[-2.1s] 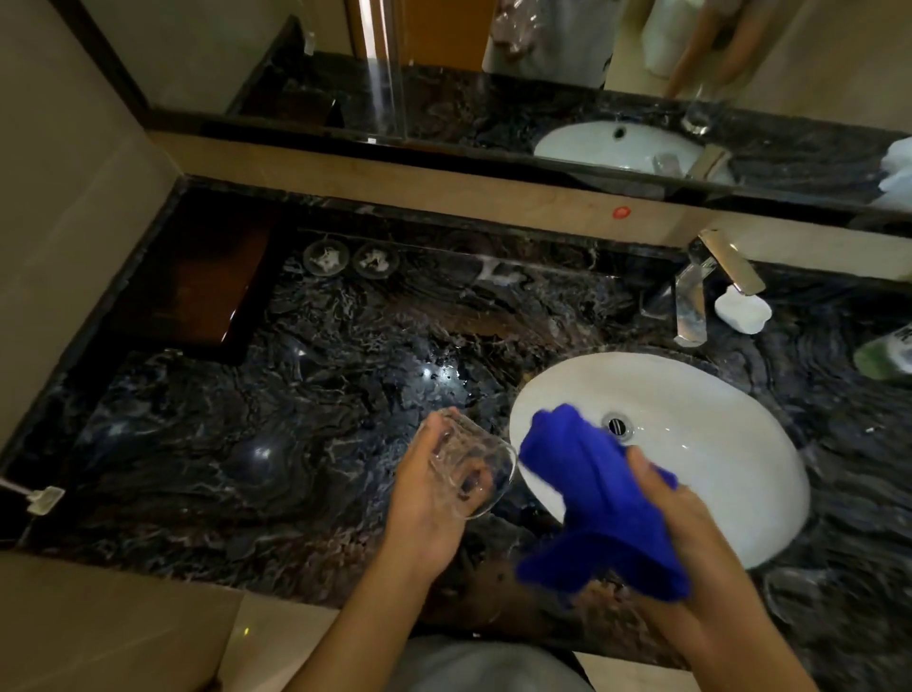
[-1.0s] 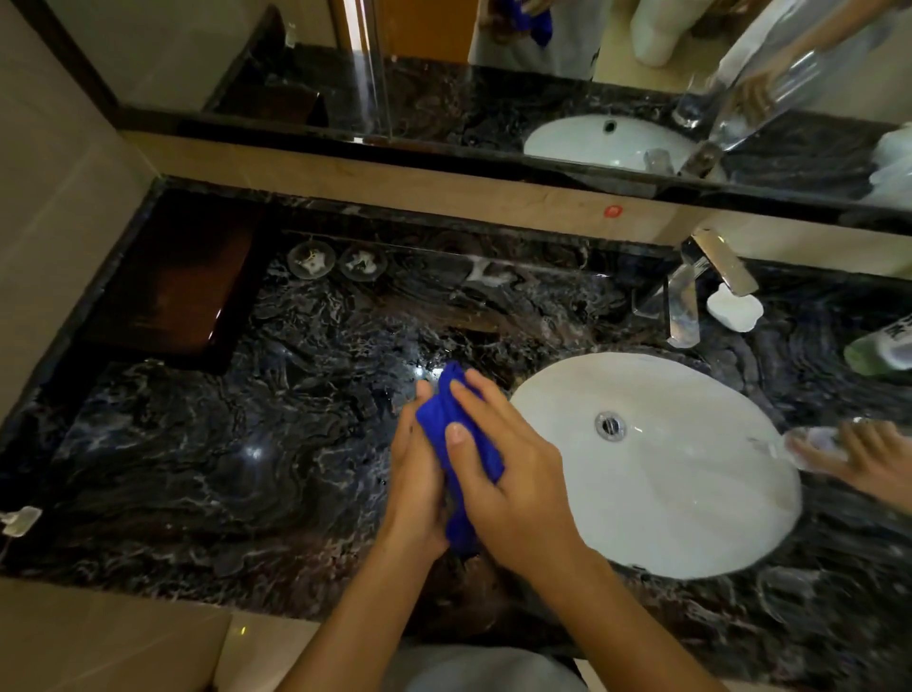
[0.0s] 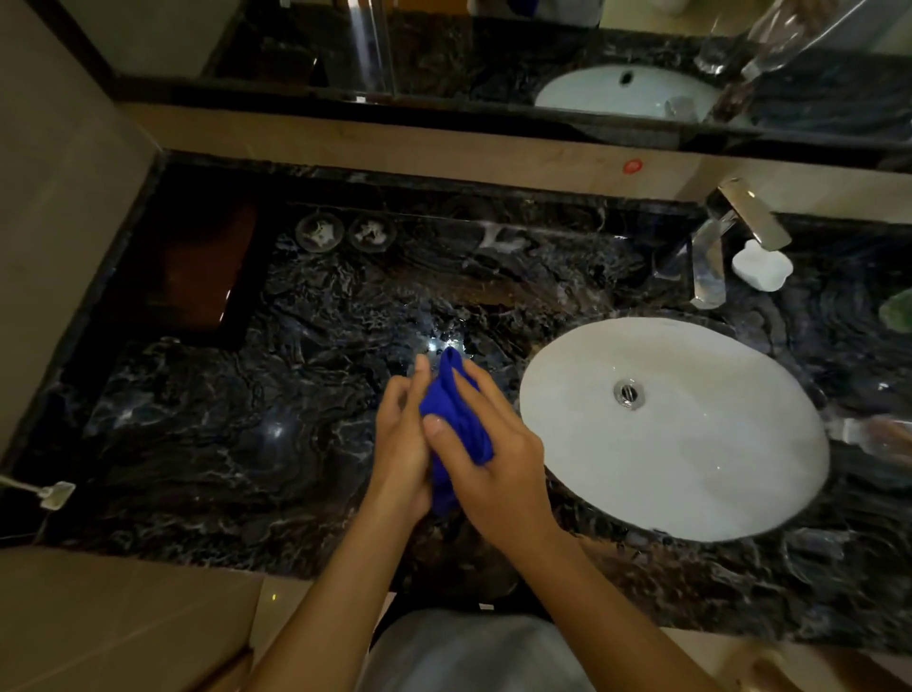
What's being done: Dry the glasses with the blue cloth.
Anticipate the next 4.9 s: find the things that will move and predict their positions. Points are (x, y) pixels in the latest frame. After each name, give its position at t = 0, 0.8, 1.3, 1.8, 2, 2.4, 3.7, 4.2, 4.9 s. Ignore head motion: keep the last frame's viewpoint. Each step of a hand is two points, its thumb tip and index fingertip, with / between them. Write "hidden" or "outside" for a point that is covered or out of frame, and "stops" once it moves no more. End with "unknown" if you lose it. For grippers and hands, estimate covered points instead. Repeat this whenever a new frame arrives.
blue cloth: (452, 421) (449, 405) (477, 404) (499, 415) (482, 406) (504, 413) (478, 415) (522, 466) (706, 538)
clear faceted drinking glass: hidden hidden (448, 398) (453, 410) (450, 417) (458, 408) (421, 403) (471, 469) (554, 535)
left hand: (434, 353)/(442, 377) (432, 388)/(463, 388) (440, 345)/(475, 370) (487, 456)/(480, 401) (492, 448)/(481, 397) (507, 442)/(487, 388) (440, 445)/(426, 384) (503, 502)/(481, 440) (584, 572)/(549, 506)
right hand: (430, 419)/(452, 366) (429, 405)/(443, 365) (466, 383)/(475, 343) (466, 380)/(456, 359) (459, 405)/(448, 370) (483, 390)/(468, 366) (445, 417)/(457, 418) (491, 451)/(492, 431) (701, 504)/(698, 489)

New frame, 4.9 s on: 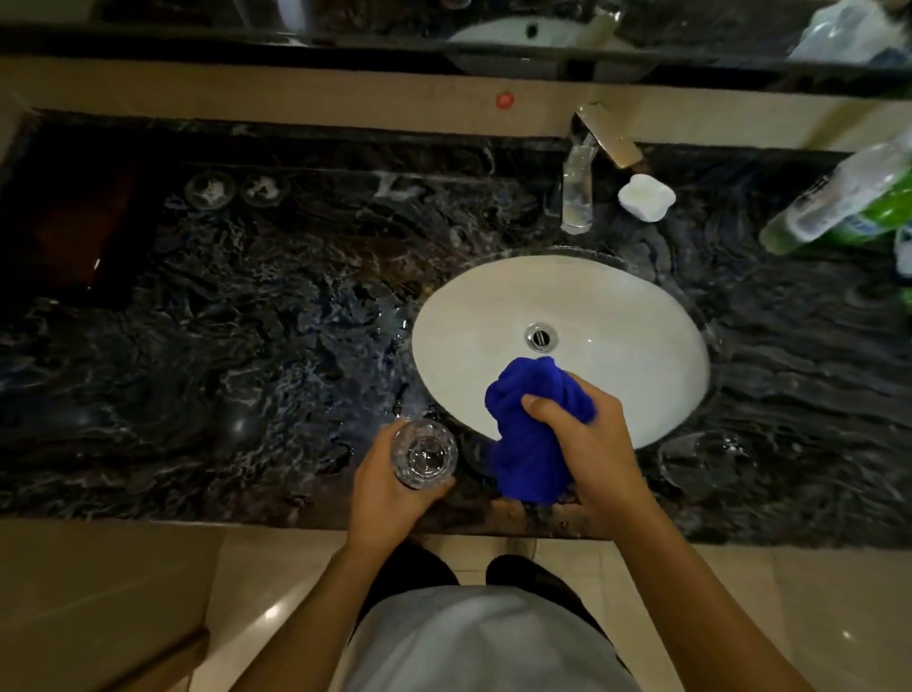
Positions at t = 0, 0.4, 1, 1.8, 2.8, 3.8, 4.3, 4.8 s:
blue cloth: (533, 428) (655, 438) (895, 519) (635, 391) (314, 290) (329, 311) (305, 348) (289, 345)
clear drinking glass: (701, 462) (697, 462) (691, 461) (581, 393) (323, 320) (320, 317) (320, 323) (300, 321)
left hand: (454, 487)/(416, 427) (517, 480)/(449, 397) (736, 509)/(708, 433) (648, 409)/(609, 343) (326, 306)/(310, 267) (280, 252)/(316, 279) (243, 246)/(288, 253) (231, 250)/(273, 264)
right hand: (529, 397)/(527, 383) (648, 411)/(644, 394) (892, 506)/(878, 452) (633, 430)/(626, 352) (301, 320)/(294, 299) (302, 373)/(278, 341) (285, 341)/(268, 317) (241, 292)/(229, 284)

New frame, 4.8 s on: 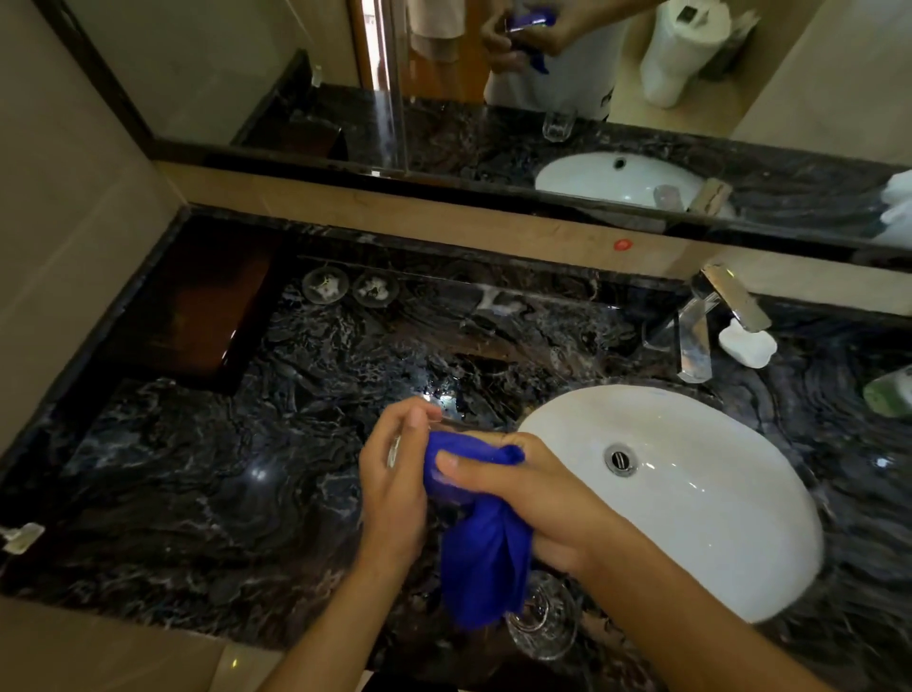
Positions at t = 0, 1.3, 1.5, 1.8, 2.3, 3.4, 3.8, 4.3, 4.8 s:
blue cloth: (482, 531) (478, 454) (475, 537) (478, 462) (479, 473) (498, 474) (467, 528) (458, 441) (473, 448)
clear drinking glass: (442, 462) (456, 440) (444, 461) (452, 447) (446, 458) (452, 460) (447, 459) hidden hidden
left hand: (417, 408)/(442, 417) (442, 388)/(468, 427) (439, 436)/(449, 416) (445, 401)/(463, 433) (443, 411)/(457, 443) (442, 407)/(461, 447) (432, 397)/(485, 433) (421, 425)/(465, 424) (428, 366)/(477, 399)
right hand: (439, 467)/(418, 449) (428, 477)/(417, 473) (465, 420)/(429, 450) (421, 482)/(415, 478) (419, 481)/(406, 467) (425, 499)/(419, 468) (466, 436)/(438, 447) (406, 493)/(408, 419) (440, 472)/(436, 414)

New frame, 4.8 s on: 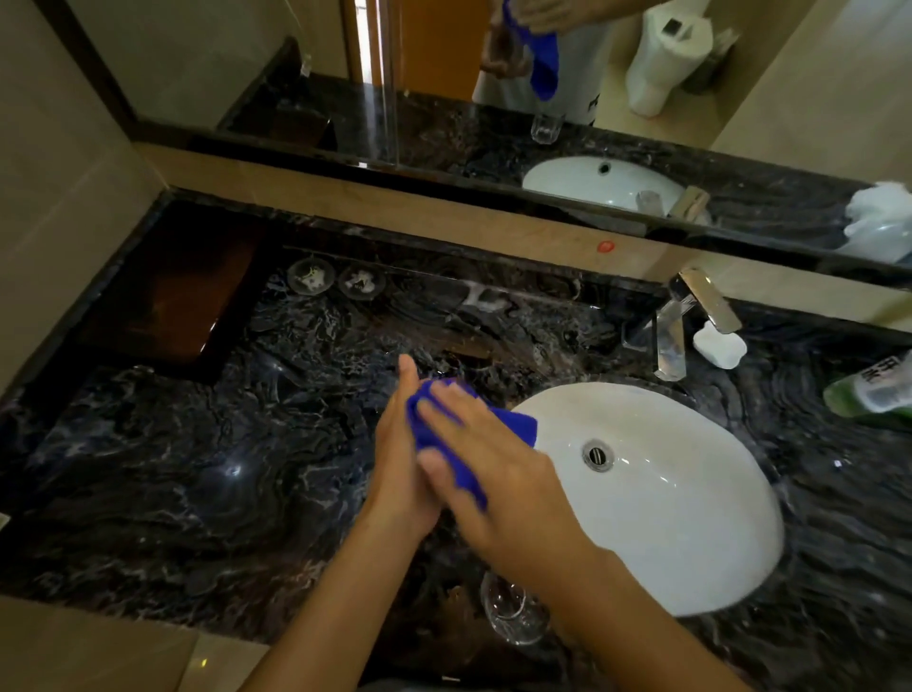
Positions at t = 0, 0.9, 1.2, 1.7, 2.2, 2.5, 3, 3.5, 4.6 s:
blue cloth: (459, 435) (442, 428) (477, 446) (458, 442) (451, 446) (445, 434) (436, 462) (448, 469) (462, 468)
clear drinking glass: hidden hidden (437, 426) (422, 426) (420, 430) (414, 435) (408, 447) (420, 438) (430, 435)
left hand: (416, 355)/(462, 390) (420, 397)/(466, 406) (398, 365)/(466, 387) (392, 365)/(462, 384) (406, 376)/(456, 386) (399, 363)/(445, 386) (389, 390)/(445, 402) (398, 389)/(447, 408) (406, 377)/(464, 407)
right hand: (426, 458)/(423, 402) (417, 445)/(414, 400) (486, 379)/(458, 397) (460, 376)/(437, 369) (449, 387)/(433, 378) (435, 414)/(433, 375) (434, 410)/(425, 392) (460, 399)/(438, 398) (479, 399)/(449, 412)

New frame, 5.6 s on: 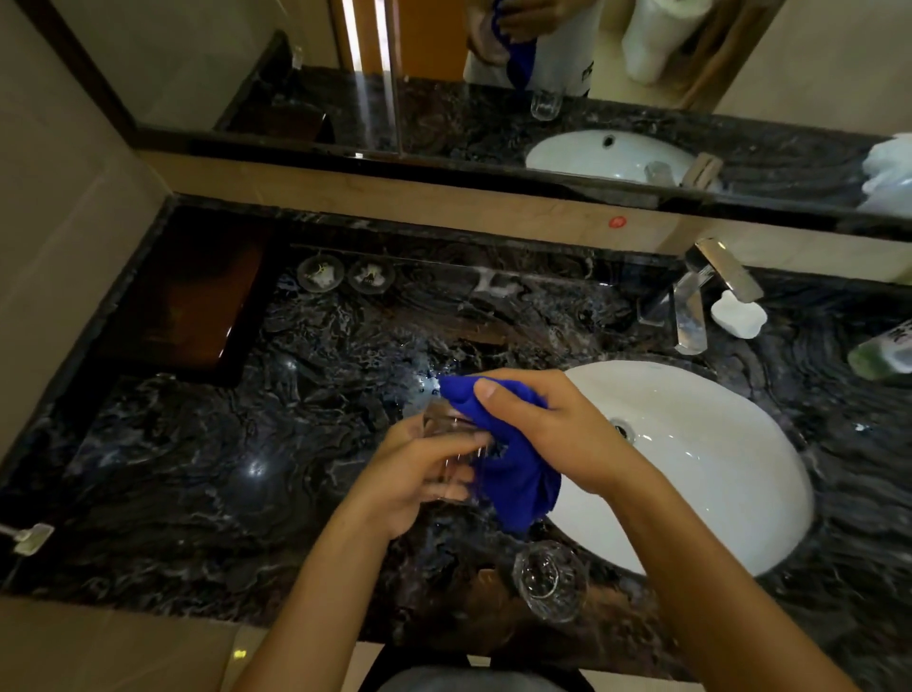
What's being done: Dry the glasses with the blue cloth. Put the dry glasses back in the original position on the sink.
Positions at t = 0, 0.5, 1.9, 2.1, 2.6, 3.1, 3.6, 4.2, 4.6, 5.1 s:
blue cloth: (510, 454) (620, 500) (654, 590) (704, 621) (605, 616) (323, 522) (266, 481) (257, 479) stops
clear drinking glass: (453, 439) (529, 469) (597, 575) (602, 589) stops
left hand: (491, 440)/(485, 429) (522, 417)/(574, 443) (623, 648)/(611, 573) (644, 671)/(656, 637) (598, 569)/(594, 538) (238, 473)/(255, 502) (205, 456)/(225, 454) (208, 468)/(198, 470) (252, 465)/(220, 434) (546, 621)/(501, 509)
right hand: (484, 380)/(456, 388) (582, 473)/(584, 433) (649, 584)/(637, 555) (696, 587)/(690, 569) (643, 547)/(561, 544) (343, 440)/(335, 478) (268, 428)/(245, 440) (261, 459)/(274, 444) (326, 441)/(335, 409) (626, 512)/(628, 450)

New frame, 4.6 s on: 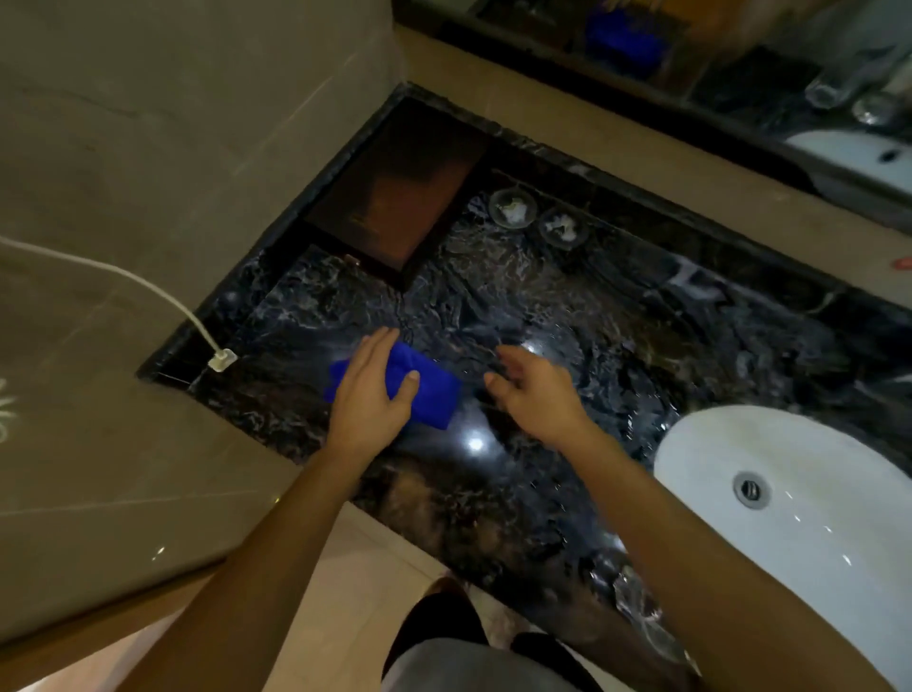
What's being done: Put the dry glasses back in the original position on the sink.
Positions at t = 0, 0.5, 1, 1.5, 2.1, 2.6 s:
clear faceted drinking glass: (638, 592) (638, 592) (672, 609) (564, 399) (513, 184) (515, 172)
clear drinking glass: (674, 642) (674, 642) (704, 646) (641, 443) (579, 227) (568, 211)
left hand: (413, 373)/(391, 332) (668, 654)/(645, 521) (705, 671)/(680, 571) (604, 442)/(565, 368) (541, 213)/(510, 164) (536, 200)/(509, 153)
right hand: (487, 379)/(498, 350) (835, 601)/(836, 529) outside/(758, 632) (630, 473)/(678, 421) (555, 218)/(603, 190) (540, 198)/(587, 178)

